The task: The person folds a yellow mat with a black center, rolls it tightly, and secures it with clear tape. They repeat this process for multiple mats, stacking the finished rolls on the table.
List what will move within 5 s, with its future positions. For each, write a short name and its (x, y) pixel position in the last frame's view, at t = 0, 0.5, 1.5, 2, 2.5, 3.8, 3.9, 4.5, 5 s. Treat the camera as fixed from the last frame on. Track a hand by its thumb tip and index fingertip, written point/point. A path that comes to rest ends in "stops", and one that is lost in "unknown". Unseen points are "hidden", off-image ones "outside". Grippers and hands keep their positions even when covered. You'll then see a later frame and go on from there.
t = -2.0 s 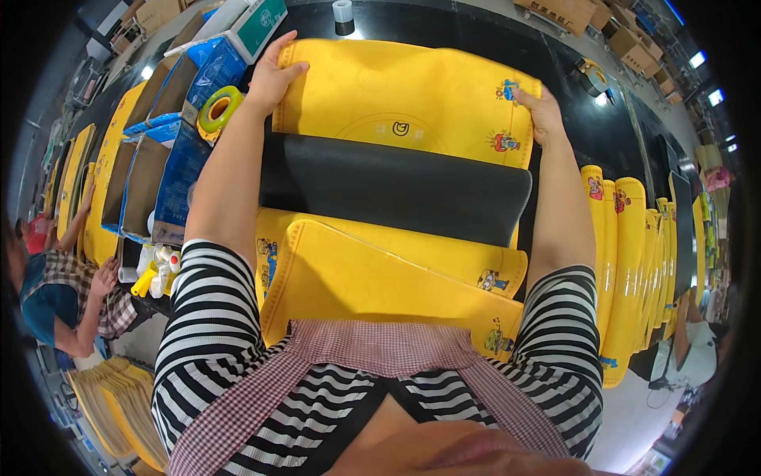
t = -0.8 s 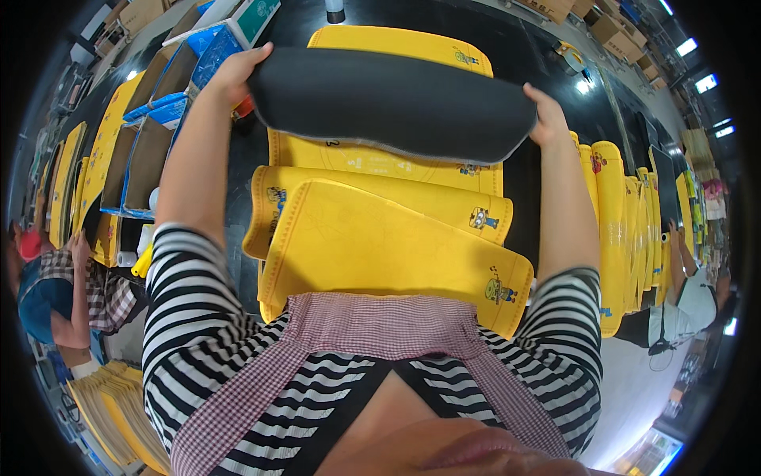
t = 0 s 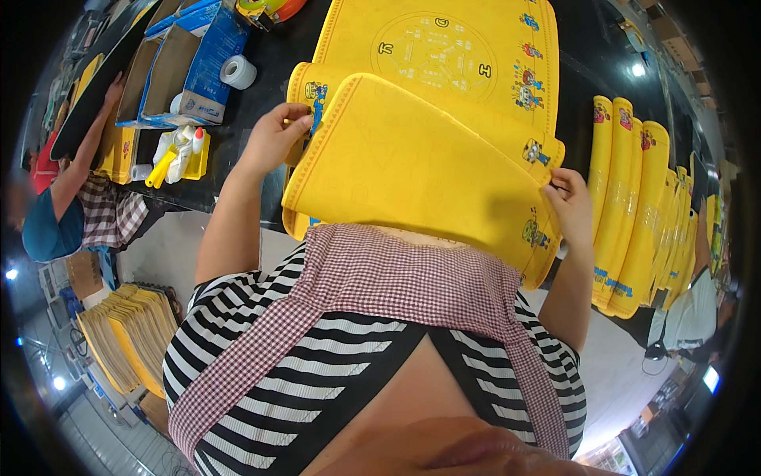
yellow cartoon mat with black backing: (416, 164) (439, 158) (446, 24) (443, 27) (442, 27) (423, 118) (423, 121) (420, 162) (426, 166)
left hand: (309, 118)/(307, 111) (315, 153)/(323, 116) (310, 81)/(297, 63) (325, 72)/(319, 58) (325, 67)/(320, 59) (290, 88)/(301, 88) (297, 78)/(302, 77) (304, 130)/(295, 107) (309, 129)/(311, 116)
right hand: (544, 191)/(557, 173) (574, 174)/(578, 161) (551, 136)/(566, 128) (539, 124)/(544, 116) (540, 122)/(544, 117) (544, 123)/(539, 123) (548, 129)/(546, 125) (525, 182)/(539, 176) (538, 171)/(548, 167)

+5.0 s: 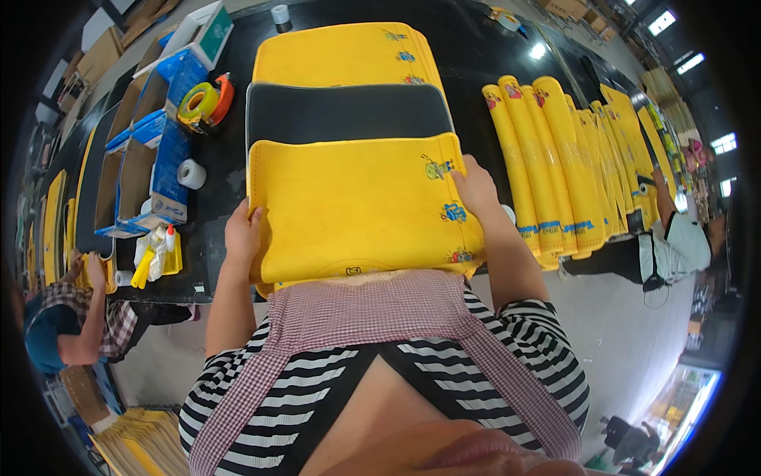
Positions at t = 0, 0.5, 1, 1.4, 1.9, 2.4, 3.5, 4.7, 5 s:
yellow cartoon mat with black backing: (359, 208) (355, 206) (348, 171) (343, 89) (344, 105) (339, 157) (342, 174) (341, 193) (342, 192)
left hand: (258, 209)/(256, 199) (257, 211)/(255, 201) (230, 173)/(227, 159) (243, 94)/(242, 92) (233, 162)/(237, 149) (271, 274)/(266, 263) (269, 232)/(261, 237) (327, 250)/(324, 231) (325, 251)/(323, 236)
right hand: (454, 173)/(463, 166) (453, 180)/(453, 160) (466, 134)/(468, 115) (442, 64)/(438, 63) (447, 101)/(453, 93) (465, 256)/(458, 245) (454, 216)/(467, 220) (410, 251)/(401, 232) (402, 245)/(397, 227)

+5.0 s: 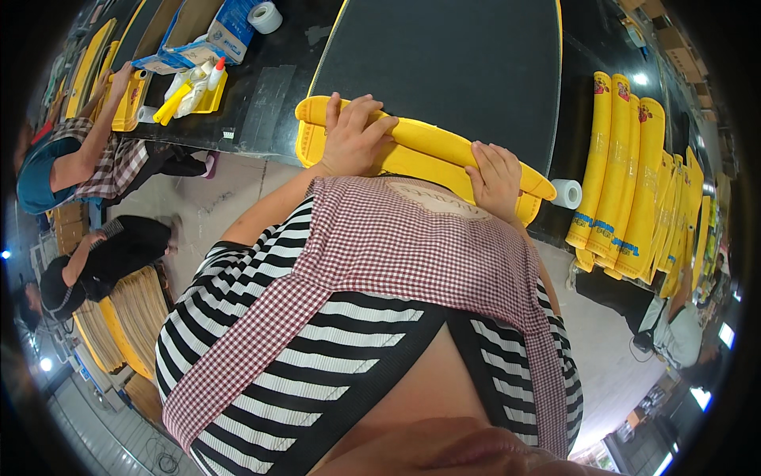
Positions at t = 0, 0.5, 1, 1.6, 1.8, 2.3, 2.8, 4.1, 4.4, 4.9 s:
yellow cartoon mat with black backing: (438, 83) (439, 78) (438, 86) (440, 82) (439, 81) (435, 62) (433, 68) (485, 73) (484, 71) (476, 64)
left hand: (391, 136)/(398, 118) (399, 148)/(409, 127) (401, 159)/(410, 151) (408, 139)/(404, 136) (406, 138)/(401, 133) (391, 148)/(404, 134) (385, 130)/(358, 116) (376, 95)/(370, 81) (369, 93)/(363, 82) (352, 94)/(347, 86)
right hand: (471, 166)/(476, 146) (470, 166)/(468, 147) (460, 181)/(458, 166) (466, 160)/(469, 161) (463, 159)/(468, 157) (497, 182)/(478, 159) (503, 172)/(518, 175) (496, 161)/(508, 160) (499, 158)/(508, 160) (492, 160)/(502, 158)

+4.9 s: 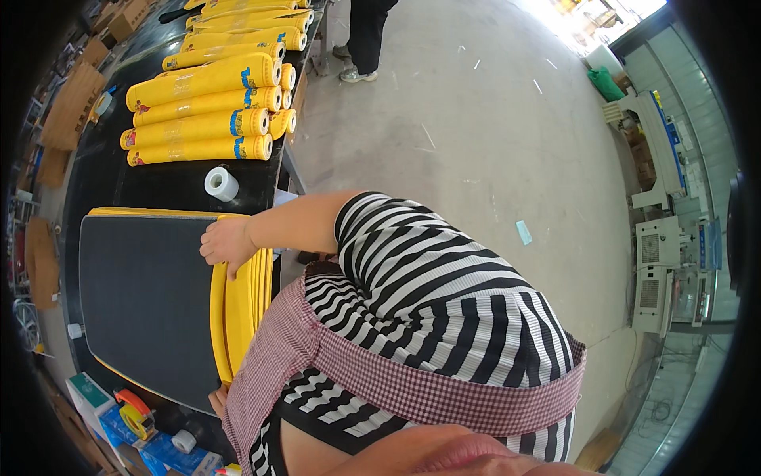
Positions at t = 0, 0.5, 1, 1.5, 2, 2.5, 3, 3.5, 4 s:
yellow cartoon mat with black backing: (160, 303) (171, 309) (185, 315) (169, 318) (158, 318) (165, 319) (216, 333) (219, 327) (192, 324)
left hand: (223, 381)/(218, 385) (214, 378)/(210, 376) (244, 365)/(219, 369) (168, 340)/(153, 347) (171, 336)/(156, 341) (185, 341)/(170, 341) (235, 413)/(228, 417) (237, 415)/(234, 417) (174, 392)/(167, 397)
right hand: (222, 275)/(221, 261) (209, 260)/(208, 251) (234, 281)/(202, 269) (164, 268)/(157, 266) (165, 280)/(145, 267) (177, 281)/(161, 276) (227, 235)/(217, 231) (236, 230)/(222, 224) (187, 247)/(173, 241)

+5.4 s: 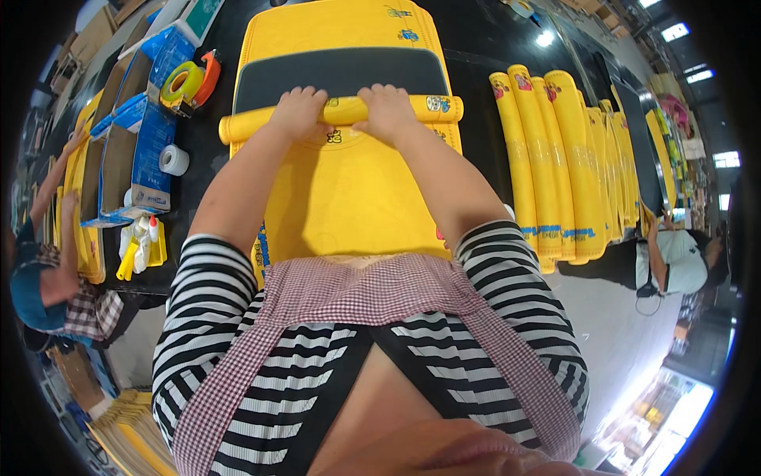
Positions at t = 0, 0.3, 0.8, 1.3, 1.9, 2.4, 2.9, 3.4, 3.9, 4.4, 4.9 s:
yellow cartoon mat with black backing: (344, 109) (352, 221) (358, 230) (352, 235) (350, 177) (354, 155) (363, 220) (373, 215) (357, 216) (348, 217) (354, 226)
roll of clear tape: (508, 213) (508, 213) (508, 213) (508, 213) (508, 213) (508, 213) (508, 213) (498, 221) (520, 214) (369, 206) (373, 266)
left hand: (326, 131)/(322, 106) (330, 242)/(326, 210) (233, 232)/(231, 219) (242, 227)/(238, 217) (347, 198)/(341, 156) (340, 180)/(341, 146) (350, 242)/(359, 203) (350, 238)/(361, 196) (355, 236)/(363, 197) (364, 226)/(360, 184) (360, 188)/(358, 180)
right hand: (359, 129)/(367, 103) (389, 232)/(392, 194) (458, 222)/(458, 205) (461, 221)/(459, 215) (393, 146)/(398, 133) (375, 174)/(377, 141) (378, 237)/(380, 202) (507, 205)/(500, 189) (502, 201)/(503, 187) (365, 196)/(368, 191) (363, 237)/(377, 175)

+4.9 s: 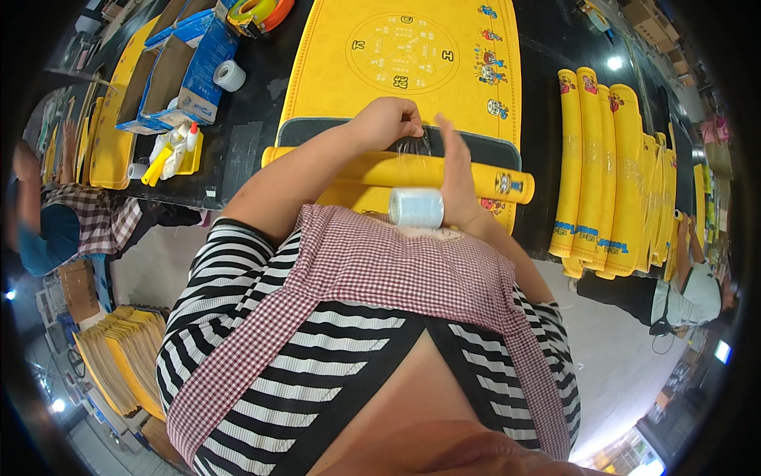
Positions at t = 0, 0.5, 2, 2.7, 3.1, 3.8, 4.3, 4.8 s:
yellow cartoon mat with black backing: (402, 169) (401, 163) (409, 92) (411, 64) (405, 35) (486, 119) (629, 161) (619, 152)
roll of clear tape: (416, 207) (409, 191) (421, 136) (428, 32) (406, 54) (503, 135) (617, 184) (603, 175)
left hand: (415, 134)/(415, 127) (389, 146)/(391, 135) (396, 111)/(403, 79) (400, 93)/(406, 63) (396, 49)/(396, 26) (467, 139)/(472, 111) (382, 187)/(396, 179) (381, 188)/(391, 182)
right hand: (409, 182)/(438, 121) (419, 176)/(421, 126) (413, 143)/(411, 103) (416, 55)/(418, 34) (407, 62)/(402, 40) (490, 132)/(486, 117) (616, 182)/(615, 173) (609, 178)/(608, 170)

